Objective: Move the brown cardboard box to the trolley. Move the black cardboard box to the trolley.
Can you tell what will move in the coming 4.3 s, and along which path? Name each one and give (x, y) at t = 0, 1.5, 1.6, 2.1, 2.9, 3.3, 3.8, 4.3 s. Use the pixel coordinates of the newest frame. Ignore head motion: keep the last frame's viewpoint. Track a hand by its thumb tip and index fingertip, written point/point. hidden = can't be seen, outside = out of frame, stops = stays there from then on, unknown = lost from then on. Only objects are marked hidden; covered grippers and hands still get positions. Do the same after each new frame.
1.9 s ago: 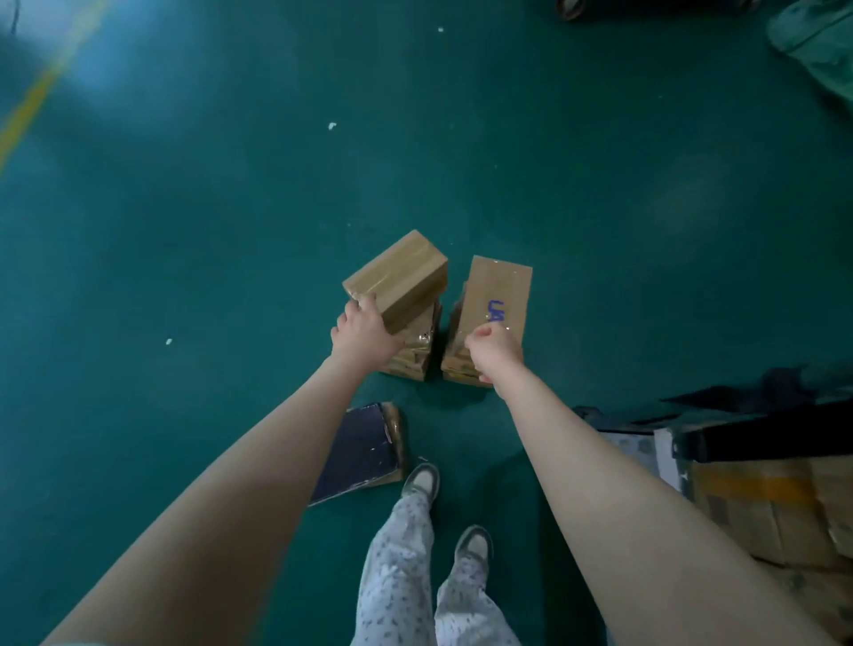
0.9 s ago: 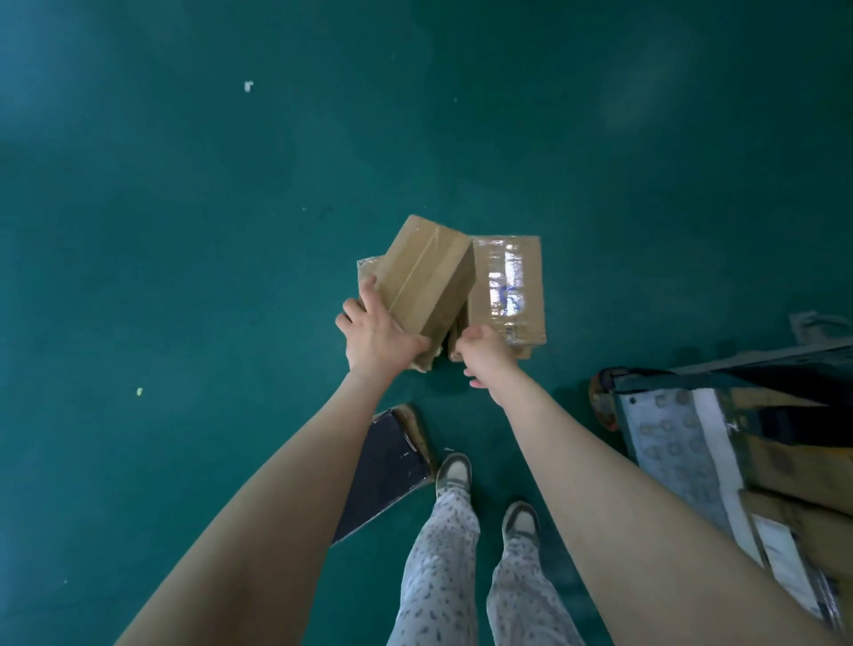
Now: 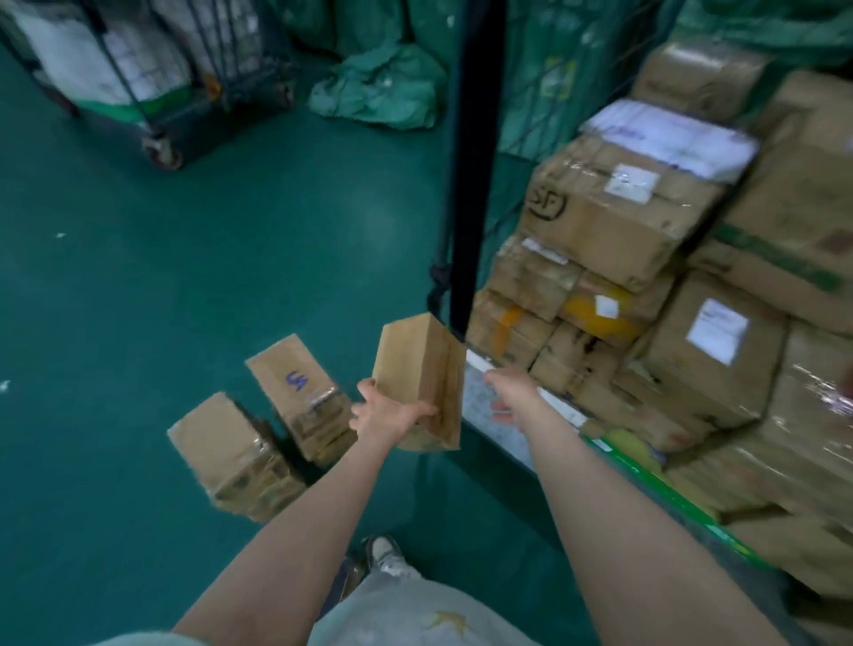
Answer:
small narrow brown cardboard box: (420, 380) outside outside outside outside outside outside outside
left hand: (435, 401)/(371, 382) outside outside outside outside outside outside (819, 282)/(779, 295)
right hand: (485, 378)/(488, 378) outside outside outside outside outside outside (836, 346)/(835, 327)

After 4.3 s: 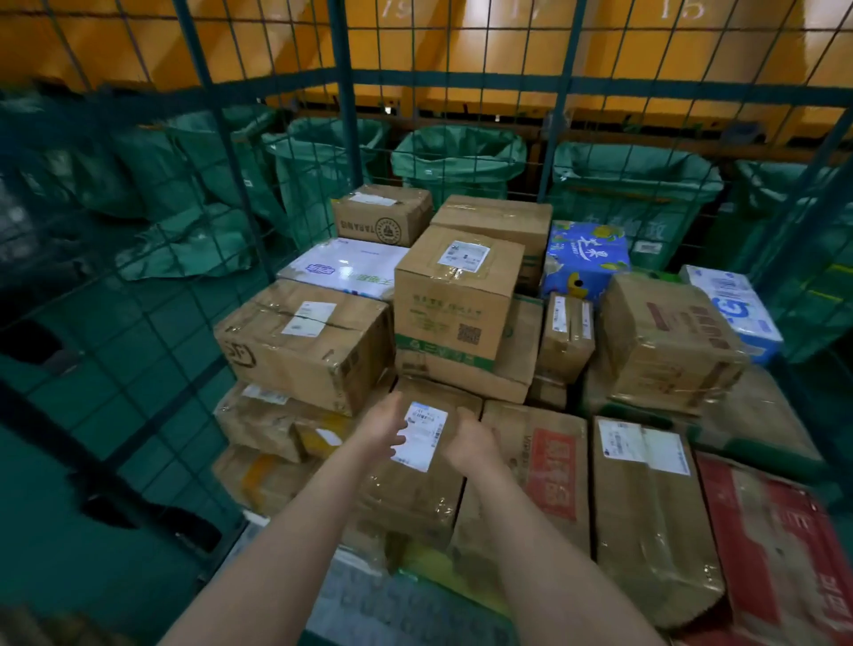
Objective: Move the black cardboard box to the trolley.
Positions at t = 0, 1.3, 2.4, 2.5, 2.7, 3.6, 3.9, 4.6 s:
left hand: (400, 393)/(398, 405) outside outside outside outside outside outside outside
right hand: (440, 445)/(451, 419) outside outside outside outside outside outside outside

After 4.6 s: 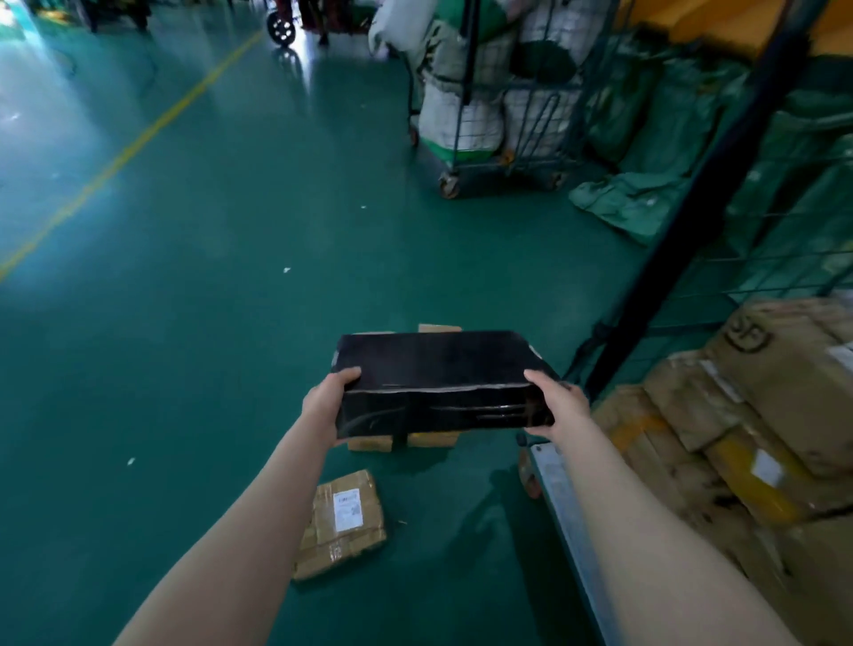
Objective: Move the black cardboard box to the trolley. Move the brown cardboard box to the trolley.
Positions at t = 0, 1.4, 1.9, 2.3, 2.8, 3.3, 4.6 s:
flat black cardboard box: (443, 381) outside outside outside outside outside outside
left hand: (364, 370)/(363, 384) outside outside outside outside outside (779, 486)/(761, 503)
right hand: (518, 371)/(538, 384) outside outside outside outside outside (846, 539)/(827, 532)

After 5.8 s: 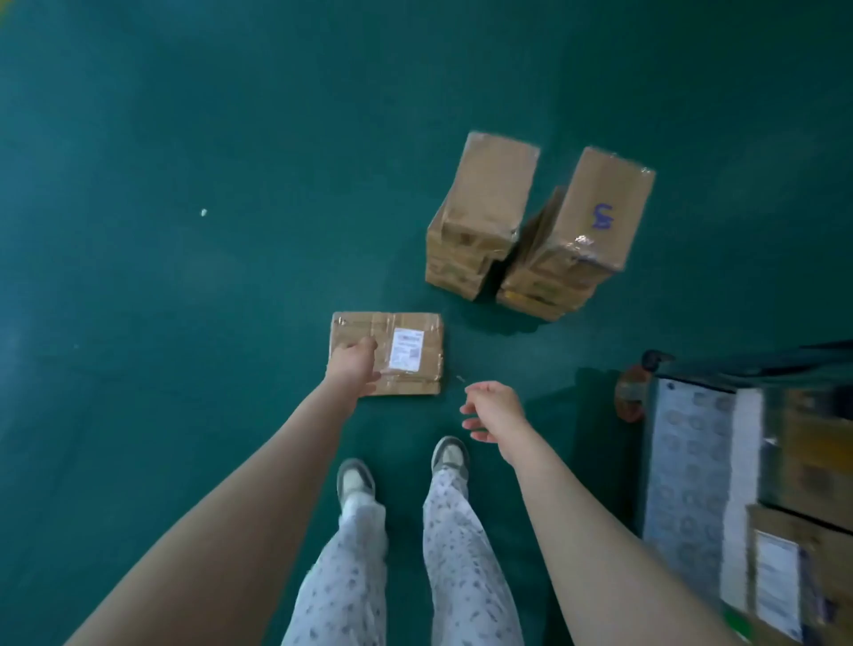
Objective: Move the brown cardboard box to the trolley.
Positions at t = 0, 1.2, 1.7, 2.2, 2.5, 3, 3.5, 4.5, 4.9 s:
brown SF cardboard box with white label and handwriting: (388, 353) (393, 353) (411, 302) (458, 196) (533, 85) outside hidden hidden hidden
left hand: (369, 342)/(371, 348) (347, 364)/(340, 369) (346, 290)/(340, 298) (335, 163)/(324, 177) (340, 8)/(324, 37) outside/(677, 0) unknown
right hand: (473, 391)/(464, 392) (448, 363)/(455, 365) (493, 321)/(496, 326) (604, 246)/(603, 250) (763, 191)/(755, 209) outside unknown

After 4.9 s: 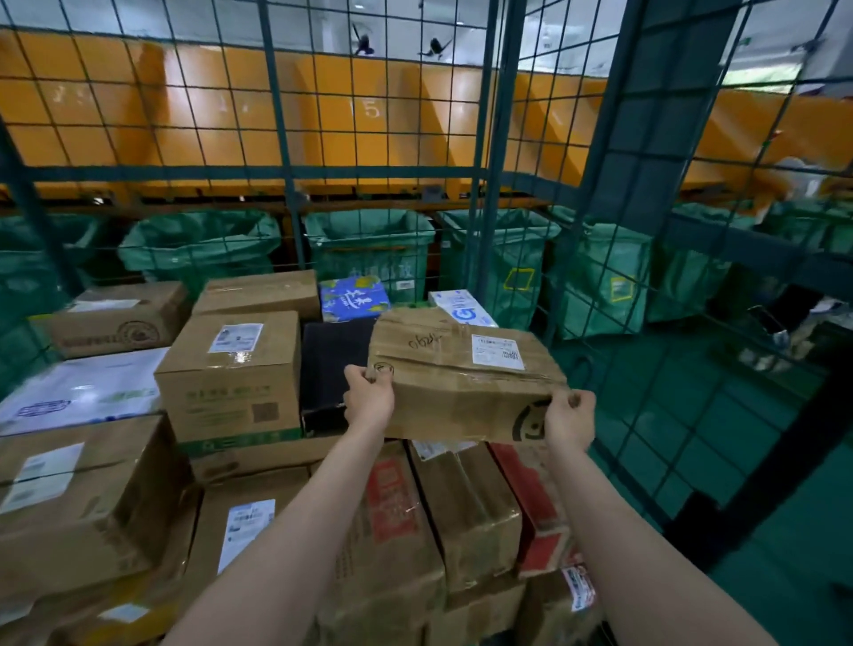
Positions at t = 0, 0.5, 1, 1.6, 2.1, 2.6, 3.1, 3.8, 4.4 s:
brown SF cardboard box with white label and handwriting: (464, 380) (459, 297) (449, 274) (431, 285) (432, 290) (437, 283) (442, 290) stops
left hand: (379, 366)/(371, 378) (406, 292)/(397, 299) (406, 266)/(397, 273) (397, 292)/(387, 294) (395, 296)/(391, 294) (406, 290)/(408, 286) (405, 301)/(405, 299) (362, 418)/(365, 410) (311, 558)/(318, 542)
right hand: (565, 390)/(565, 396) (533, 291)/(532, 297) (502, 261)/(502, 266) (478, 284)/(481, 285) (469, 287)/(481, 289) (469, 294)/(480, 284) (454, 299)/(455, 299) (414, 409)/(401, 391) (372, 497)/(343, 495)

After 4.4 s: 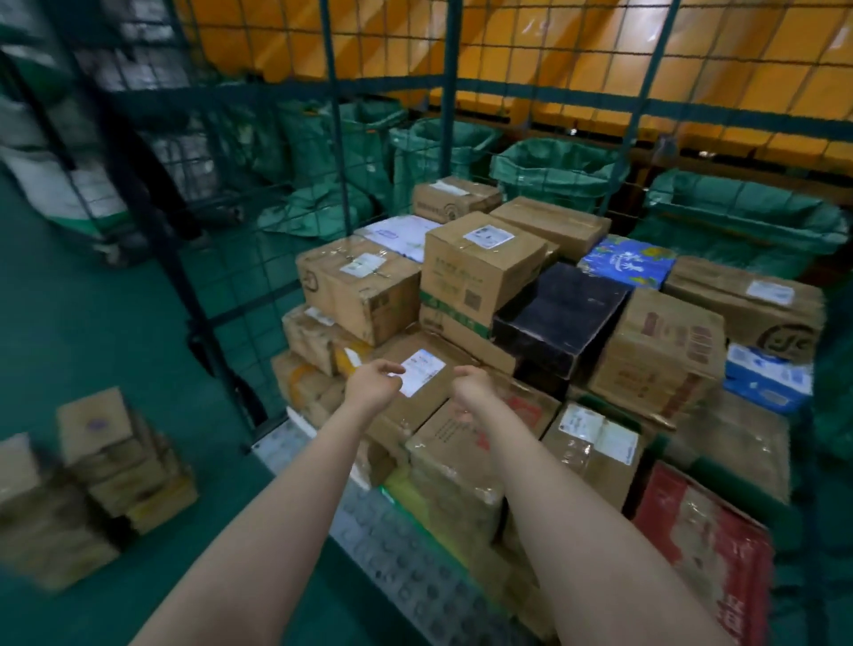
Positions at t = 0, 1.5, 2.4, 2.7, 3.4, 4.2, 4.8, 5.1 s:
plain brown cardboard box with taped corners: (24, 482) (24, 482) (20, 494) (59, 510) (43, 421) (163, 324) (288, 384) (346, 426)
left hand: (392, 376)/(405, 375) outside outside outside outside outside (23, 424)/(60, 389) (90, 466)/(122, 422)
right hand: (459, 385)/(447, 372) outside outside/(9, 460) (25, 478)/(51, 468) outside (22, 338)/(63, 332) (79, 455)/(115, 446) (127, 508)/(167, 502)

